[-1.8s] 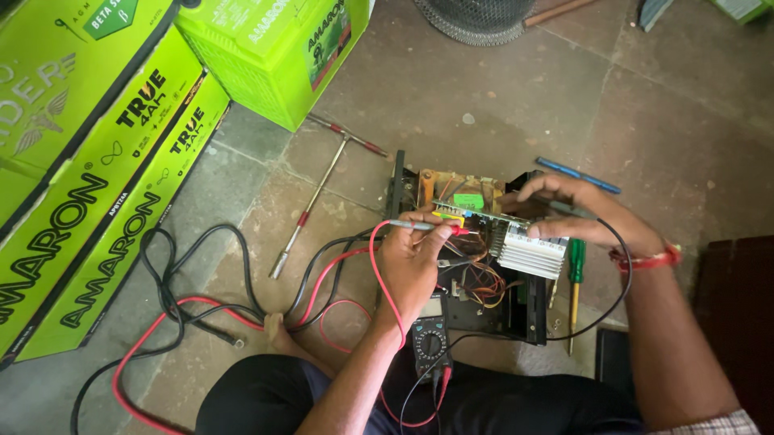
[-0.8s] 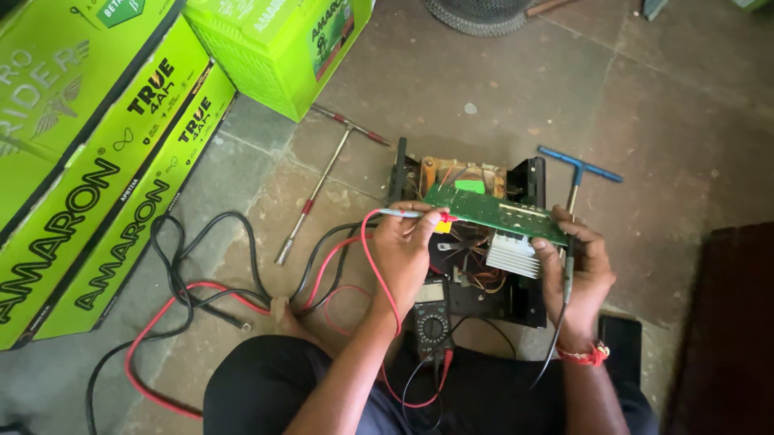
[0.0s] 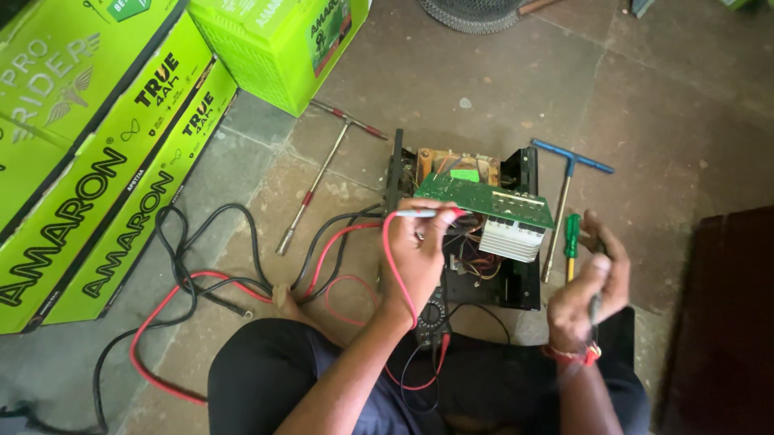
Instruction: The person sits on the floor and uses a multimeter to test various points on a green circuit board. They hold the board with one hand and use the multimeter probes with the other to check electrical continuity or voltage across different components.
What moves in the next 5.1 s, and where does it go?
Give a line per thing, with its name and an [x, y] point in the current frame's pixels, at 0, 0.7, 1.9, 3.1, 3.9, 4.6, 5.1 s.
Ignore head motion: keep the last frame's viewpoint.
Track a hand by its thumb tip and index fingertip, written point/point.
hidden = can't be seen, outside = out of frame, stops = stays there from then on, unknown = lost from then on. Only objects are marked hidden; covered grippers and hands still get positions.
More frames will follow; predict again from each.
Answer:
red multimeter probe: [431, 213] [441, 224] stops
black multimeter probe: [597, 290] [544, 304] [518, 268] stops
right hand: [598, 258]/[601, 226] [519, 264]/[523, 265] [500, 248]/[511, 239] [500, 245]/[508, 240] stops

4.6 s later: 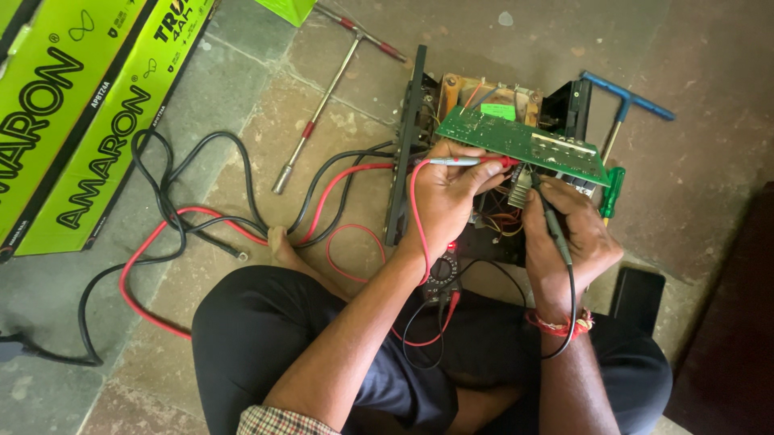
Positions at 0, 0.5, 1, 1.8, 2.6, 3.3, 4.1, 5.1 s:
right hand: [533, 196]/[547, 186] [539, 195]/[551, 187] [540, 195]/[553, 189] [547, 198]/[557, 201] stops

